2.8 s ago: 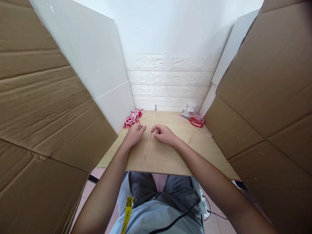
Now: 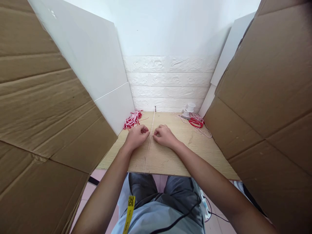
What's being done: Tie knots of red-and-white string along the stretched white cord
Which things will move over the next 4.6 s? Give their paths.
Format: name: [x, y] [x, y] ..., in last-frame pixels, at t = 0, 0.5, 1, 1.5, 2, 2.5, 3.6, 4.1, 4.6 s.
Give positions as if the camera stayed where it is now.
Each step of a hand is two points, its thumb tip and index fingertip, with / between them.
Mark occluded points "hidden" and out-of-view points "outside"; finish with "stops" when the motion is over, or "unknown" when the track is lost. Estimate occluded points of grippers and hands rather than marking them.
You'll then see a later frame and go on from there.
left hand: [148, 133]/[148, 132] [149, 134]/[149, 134] [148, 133]/[149, 135] [149, 132]/[149, 135] [151, 133]/[149, 138] [152, 133]/[149, 139] [149, 135]/[149, 138] [147, 133]/[150, 133] [149, 138]/[152, 138]

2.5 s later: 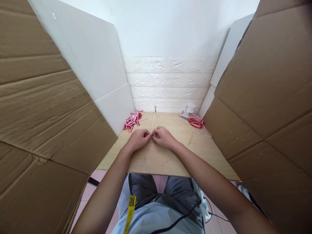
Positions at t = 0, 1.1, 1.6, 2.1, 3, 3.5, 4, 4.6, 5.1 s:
right hand: [154, 137]/[152, 137] [154, 137]/[154, 138] [155, 136]/[154, 137] [155, 136]/[155, 137] [154, 136]/[150, 131] [153, 133]/[149, 129] [156, 135]/[151, 129] [162, 131]/[160, 130] [161, 136]/[161, 136]

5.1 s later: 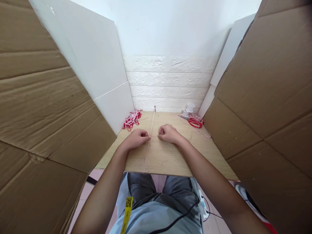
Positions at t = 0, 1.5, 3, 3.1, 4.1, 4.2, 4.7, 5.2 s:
left hand: [150, 139]/[146, 141] [147, 140]/[147, 142] [149, 137]/[146, 140] [149, 136]/[146, 140] [151, 140]/[153, 142] [152, 140]/[154, 142] [152, 141]/[153, 142] [145, 135]/[146, 137]
right hand: [160, 136]/[160, 135] [154, 139]/[154, 140] [151, 138]/[150, 135] [151, 138]/[150, 136] [149, 138]/[149, 136] [148, 138]/[149, 136] [147, 137]/[149, 135] [152, 137]/[149, 133]

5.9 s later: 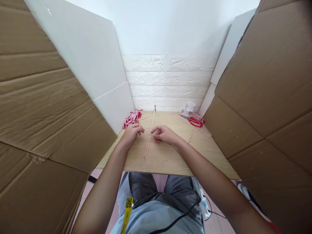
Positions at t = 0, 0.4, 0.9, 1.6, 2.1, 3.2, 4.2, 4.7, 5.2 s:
left hand: [143, 131]/[143, 133] [142, 130]/[142, 132] [145, 133]/[143, 135] [148, 138]/[145, 142] [148, 137]/[142, 139] [146, 135]/[140, 138] [149, 132]/[148, 131] [150, 133]/[149, 138] [148, 134]/[147, 137]
right hand: [153, 137]/[151, 134] [156, 132]/[153, 126] [154, 136]/[151, 131] [155, 137]/[153, 136] [155, 139]/[153, 141] [154, 136]/[156, 138] [154, 136]/[153, 137] stops

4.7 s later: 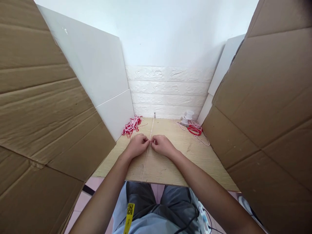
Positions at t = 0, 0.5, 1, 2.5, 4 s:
right hand: [152, 143]/[152, 145] [153, 143]/[152, 144] [152, 145]/[152, 146] [151, 133]/[153, 134] [153, 144]/[151, 144]

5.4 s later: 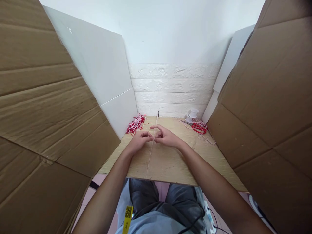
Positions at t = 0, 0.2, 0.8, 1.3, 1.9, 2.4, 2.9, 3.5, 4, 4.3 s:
thin pale pink knotting string: [154, 138] [155, 140] [155, 141] [155, 140] [153, 145] [155, 144] stops
left hand: [153, 138]/[152, 141] [153, 140]/[146, 143] [149, 145]/[147, 146] [150, 144]/[147, 146] [151, 143]/[149, 146] [152, 143]/[150, 145] [152, 143]/[151, 146] [150, 141]/[148, 145] [153, 142]/[150, 145] [154, 142]/[151, 145]
right hand: [155, 140]/[150, 129] [158, 143]/[153, 133] [159, 139]/[159, 137] [158, 139]/[158, 139] [159, 152]/[153, 148] [159, 148]/[160, 148] [158, 145]/[154, 141] [159, 145]/[154, 141] [160, 144]/[154, 145] [160, 145]/[154, 146]

